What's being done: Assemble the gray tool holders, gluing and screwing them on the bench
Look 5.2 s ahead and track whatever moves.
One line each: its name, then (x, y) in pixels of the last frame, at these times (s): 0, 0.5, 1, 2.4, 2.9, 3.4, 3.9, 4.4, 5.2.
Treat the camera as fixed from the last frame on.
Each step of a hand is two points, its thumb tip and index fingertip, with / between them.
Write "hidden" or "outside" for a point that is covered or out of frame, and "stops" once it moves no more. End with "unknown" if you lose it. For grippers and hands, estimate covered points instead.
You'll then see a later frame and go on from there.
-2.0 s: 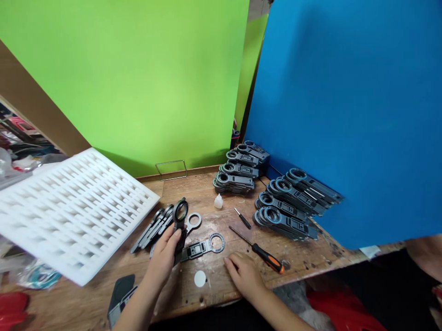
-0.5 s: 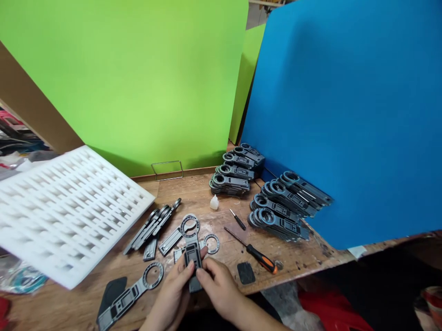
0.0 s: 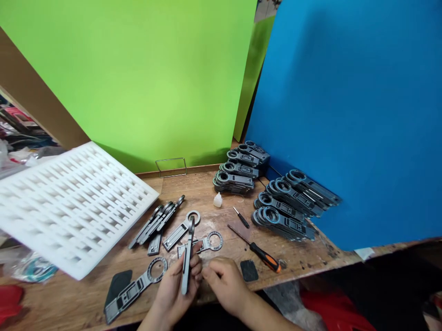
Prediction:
gray ring-ended tool holder: (188, 257) (208, 273) (205, 267) stops
gray ring-ended tool holder: (204, 244) (204, 244) (204, 244) (204, 244) (204, 244) (204, 244) (197, 244) (195, 260) (197, 247)
left hand: (189, 249)/(199, 244) (201, 285)/(207, 264) (189, 254)/(190, 242) (186, 260)/(184, 245) (184, 261)/(182, 247) (194, 251)/(195, 235) (198, 256)/(193, 243) (191, 252)/(197, 249) (200, 265)/(202, 248)
right hand: (202, 266)/(214, 284) (234, 248)/(239, 264) (230, 249)/(233, 264) (256, 276)/(254, 283) unknown

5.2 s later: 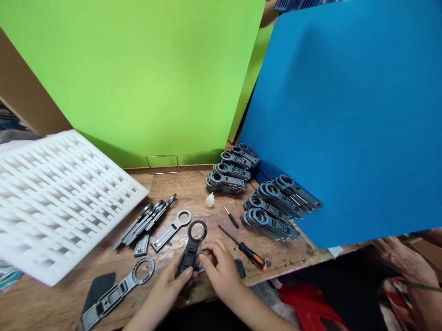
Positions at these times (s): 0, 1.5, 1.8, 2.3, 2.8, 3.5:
gray ring-ended tool holder: (171, 231) (184, 245) (170, 242) (159, 227) (158, 227) (160, 238)
orange and black screwdriver: (247, 250) (247, 250) (239, 244) (206, 280) (207, 282) (197, 289)
left hand: (192, 266)/(193, 248) (183, 238)/(189, 232) (167, 238)/(175, 231) (160, 226)/(167, 223) (168, 234)/(162, 226) (166, 242)/(160, 233)
right hand: (204, 255)/(200, 252) (199, 247)/(194, 243) (236, 250)/(234, 240) (217, 282)/(208, 276) (214, 275)/(207, 284) (200, 290)/(192, 291)

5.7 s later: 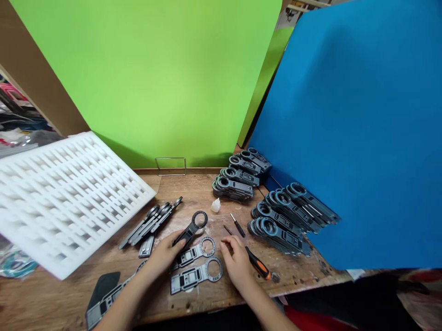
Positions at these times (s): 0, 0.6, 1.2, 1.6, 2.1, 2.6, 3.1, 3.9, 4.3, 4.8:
gray ring-ended tool holder: hidden hidden (166, 211) (166, 210) (192, 239) (193, 247) (169, 244) (158, 228) (161, 231) (159, 244)
orange and black screwdriver: (252, 258) (252, 258) (252, 258) (252, 258) (252, 258) (252, 258) (243, 245) (208, 288) (213, 291) (212, 300)
left hand: (187, 240)/(190, 233) (180, 232)/(184, 226) (165, 223)/(161, 215) (162, 216)/(160, 215) (184, 240)/(191, 235) (190, 246)/(195, 243) (168, 238)/(176, 231) (162, 230)/(162, 226) (166, 238)/(163, 231) (165, 252)/(158, 240)
right hand: (223, 244)/(220, 243) (223, 250)/(219, 251) (222, 250)/(218, 252) (223, 250)/(219, 252) (205, 251)/(202, 232) (198, 253)/(195, 250) (238, 258)/(236, 249) (217, 292)/(207, 284) (222, 286)/(220, 303) (215, 288)/(218, 307)

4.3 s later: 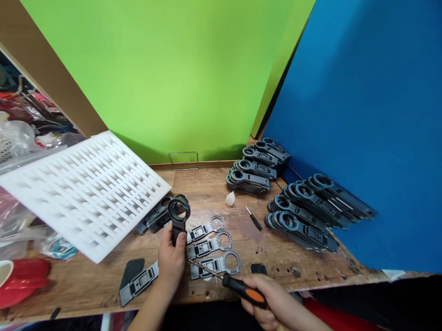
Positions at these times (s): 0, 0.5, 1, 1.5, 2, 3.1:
gray ring-ended tool holder: (178, 223) (178, 236) (175, 233) (200, 225) (214, 250) (215, 253)
orange and black screwdriver: (231, 282) (230, 291) (221, 288) (235, 290) (262, 252) (262, 252)
left hand: (183, 230)/(180, 223) (183, 244)/(176, 232) (183, 238)/(176, 238) (201, 230)/(192, 219) (211, 241)/(213, 245) (209, 243)/(214, 244)
right hand: (240, 278)/(239, 294) (234, 280)/(238, 298) (229, 288)/(232, 310) (246, 277)/(244, 303) (246, 260)/(241, 240) (217, 271)/(214, 271)

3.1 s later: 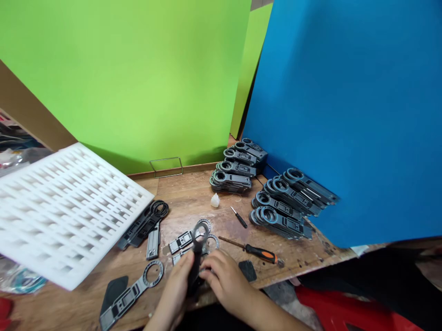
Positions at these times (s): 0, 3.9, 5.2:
gray ring-ended tool holder: (198, 257) (186, 220) (186, 220)
gray ring-ended tool holder: hidden (157, 255) (162, 240)
orange and black screwdriver: (252, 250) (252, 250) (215, 295)
left hand: (193, 249)/(199, 249) (158, 250)/(176, 242) unknown
right hand: (201, 276)/(198, 276) (203, 261)/(200, 249) (217, 285)/(219, 305)

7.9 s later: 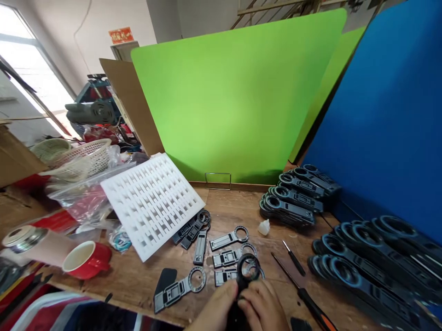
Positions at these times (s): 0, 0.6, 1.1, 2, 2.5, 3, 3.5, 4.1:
gray ring-ended tool holder: (243, 285) (228, 227) (229, 222) (224, 226) stops
gray ring-ended tool holder: (180, 290) (180, 290) (180, 290) (183, 285) (202, 297) (232, 315) outside (208, 282)
orange and black screwdriver: (305, 296) (305, 296) (305, 296) (305, 296) (305, 296) (305, 296) (305, 296) (296, 316)
left hand: (233, 275)/(247, 281) (223, 226)/(225, 224) (225, 223)/(224, 217) (175, 297)/(177, 281) unknown
right hand: (240, 304)/(238, 304) (286, 307)/(280, 296) (284, 306)/(277, 297) unknown

